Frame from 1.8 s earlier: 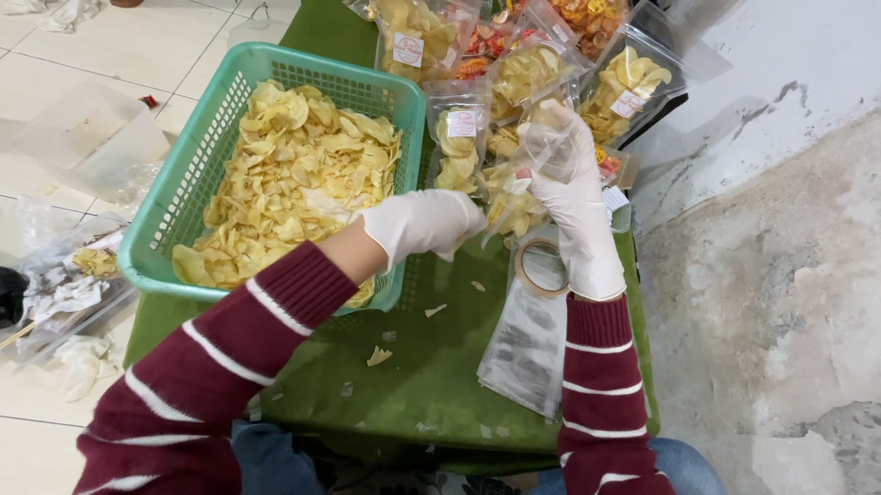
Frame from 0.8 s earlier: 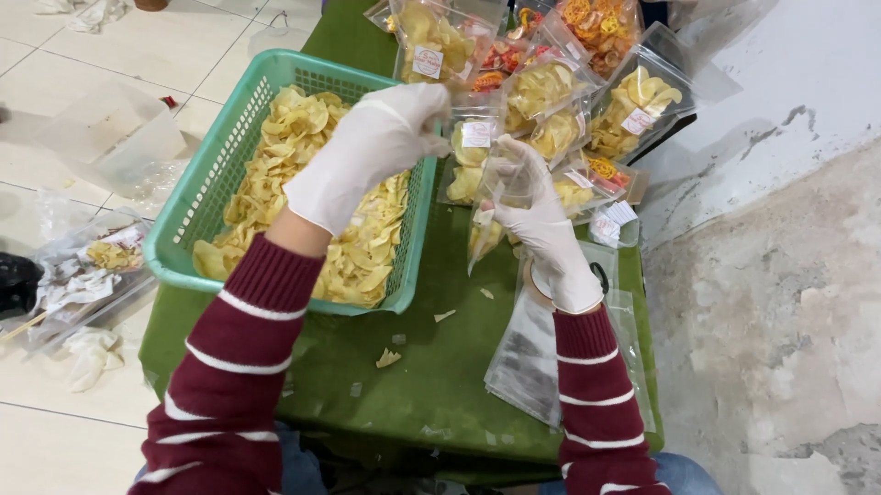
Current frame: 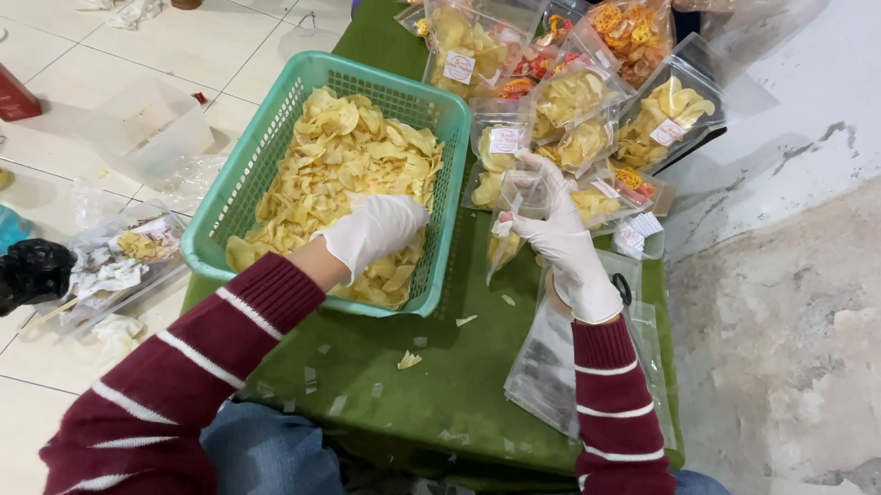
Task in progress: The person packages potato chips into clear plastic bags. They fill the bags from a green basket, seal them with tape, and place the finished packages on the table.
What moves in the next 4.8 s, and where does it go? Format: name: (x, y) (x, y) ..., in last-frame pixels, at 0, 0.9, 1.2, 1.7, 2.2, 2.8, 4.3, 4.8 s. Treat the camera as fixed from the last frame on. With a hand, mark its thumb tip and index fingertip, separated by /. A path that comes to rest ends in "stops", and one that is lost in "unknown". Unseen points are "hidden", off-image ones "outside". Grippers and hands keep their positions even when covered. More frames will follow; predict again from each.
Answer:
handful of potato chips: hidden hidden hidden hidden (367, 214) (509, 137) hidden hidden
left hand: (406, 244)/(410, 219) (544, 163)/(544, 138) (540, 168)/(523, 146) (351, 272)/(368, 227) (373, 229)/(378, 205) (516, 159)/(528, 122) (500, 171)/(533, 170) (741, 359)/(857, 424)

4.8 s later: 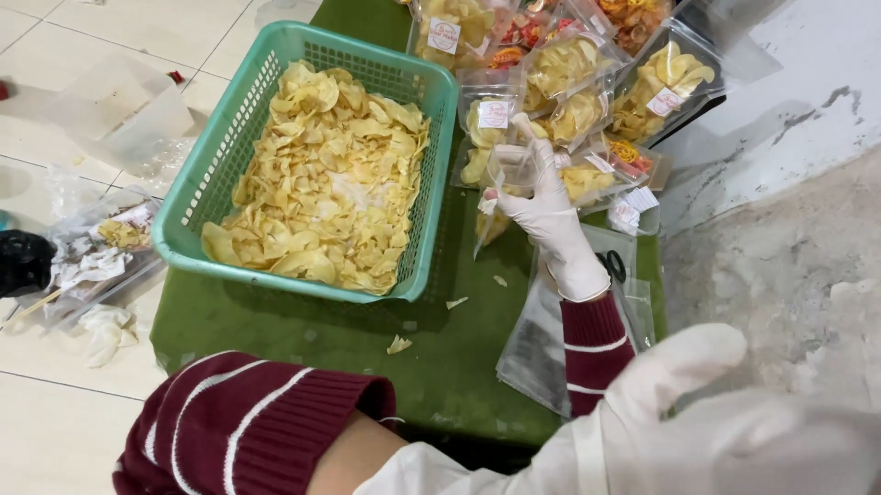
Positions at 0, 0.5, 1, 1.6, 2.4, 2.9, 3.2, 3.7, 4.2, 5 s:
clear plastic bag of chips: (498, 195) (494, 196) (507, 175) (502, 169) (496, 179) (496, 176) (496, 175) (497, 177) (490, 168) (501, 181)
left hand: (745, 351)/(876, 430) (696, 307)/(685, 165) (528, 220)/(523, 123) (524, 177)/(503, 99) (516, 177)/(501, 99) (520, 178)/(502, 100) (520, 181)/(509, 102) (522, 180)/(508, 96) (526, 179)/(509, 79) (506, 173)/(510, 143)
right hand: (486, 192)/(517, 121) (482, 189)/(515, 118) (478, 192)/(529, 104) (522, 249)/(496, 201) (521, 432)/(548, 426) (510, 444)/(537, 437) (572, 446)/(596, 438) (598, 325)/(565, 317) (523, 173)/(511, 153) (530, 161)/(529, 161)

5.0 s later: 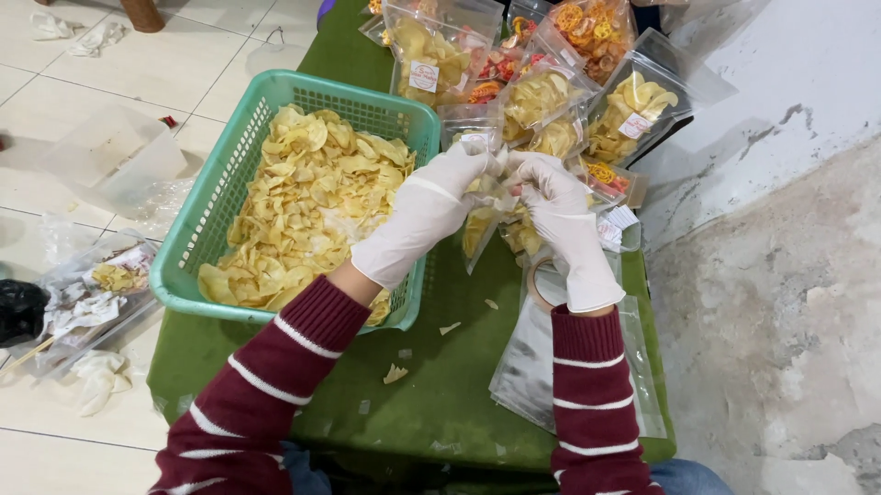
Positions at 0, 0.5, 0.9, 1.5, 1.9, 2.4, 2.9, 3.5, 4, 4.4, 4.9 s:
clear plastic bag of chips: (485, 209) (484, 215) (486, 211) (479, 223) (477, 225) (483, 226) stops
handful of potato chips: hidden hidden hidden hidden hidden (374, 248) (507, 145) hidden hidden hidden hidden
handful of potato chips: hidden hidden hidden hidden hidden hidden hidden hidden hidden (326, 249) (494, 149)
left hand: (488, 201)/(491, 174) (483, 197)/(477, 186) (490, 204)/(488, 184) (374, 248)/(385, 203) (374, 290)/(387, 254) (376, 256)/(383, 240) (509, 160)/(510, 136) (428, 167)/(427, 138) (316, 315)/(337, 267) (327, 263)/(333, 238) (494, 140)/(497, 130)
right hand: (510, 189)/(509, 190) (484, 256)/(529, 135) (464, 234)/(499, 133) (457, 250)/(468, 173) (460, 241)/(470, 169) (466, 244)/(474, 175) (487, 236)/(506, 159) (473, 242)/(482, 171) (471, 237)/(477, 171) (473, 236)/(481, 172) (485, 229)/(494, 150)

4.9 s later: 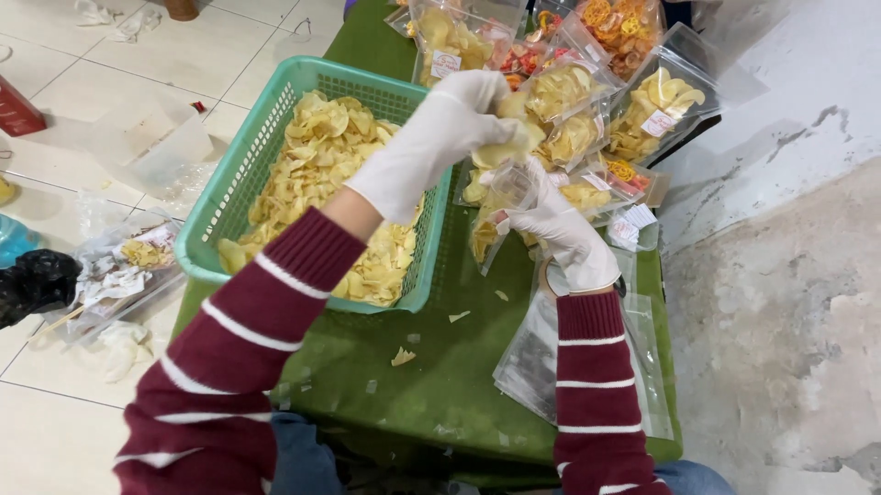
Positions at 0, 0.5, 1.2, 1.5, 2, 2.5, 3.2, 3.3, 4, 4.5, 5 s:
handful of potato chips: (507, 138) (527, 154) (522, 170) hidden hidden hidden hidden hidden hidden hidden hidden
handful of potato chips: hidden hidden hidden hidden hidden hidden hidden (398, 154) (533, 147) (522, 180) hidden
left hand: (507, 129)/(510, 118) (532, 147)/(542, 131) (531, 168)/(533, 152) (525, 173)/(528, 151) (482, 107)/(467, 110) (411, 200)/(411, 169) (392, 175)/(384, 170) (401, 159)/(398, 156) (557, 164)/(545, 147) (530, 185)/(536, 175) (543, 165)/(550, 138)
right hand: (494, 216)/(507, 139) (486, 231)/(504, 179) (487, 225)/(505, 172) (489, 231)/(503, 174) (496, 221)/(503, 158) (489, 226)/(503, 161) (489, 227)/(501, 164) (489, 227)/(500, 164) (491, 229)/(506, 172) (490, 237)/(506, 176) (504, 220)/(505, 154)

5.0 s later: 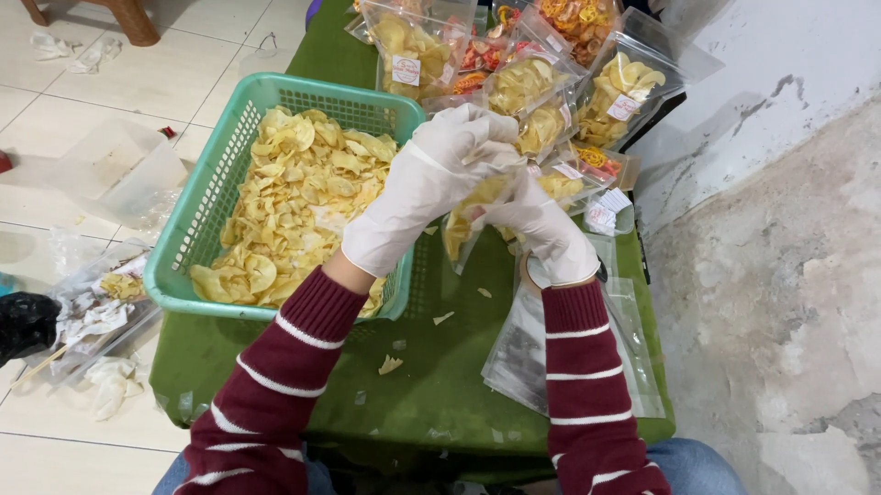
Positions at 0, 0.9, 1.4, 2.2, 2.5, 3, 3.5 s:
clear plastic bag of chips: (475, 209) (470, 212) (464, 208) (470, 194) (460, 201) (457, 196) (477, 169)
left hand: (507, 160)/(511, 133) (455, 181)/(462, 161) (469, 180)/(472, 156) (474, 151)/(468, 119) (478, 156)/(475, 129) (455, 165)/(471, 145) (464, 138)/(460, 117)
right hand: (473, 219)/(469, 153) (463, 216)/(473, 144) (480, 194)/(488, 179) (497, 175)/(496, 182) (486, 205)/(485, 205) (485, 171)/(524, 126) (488, 185)/(501, 175)

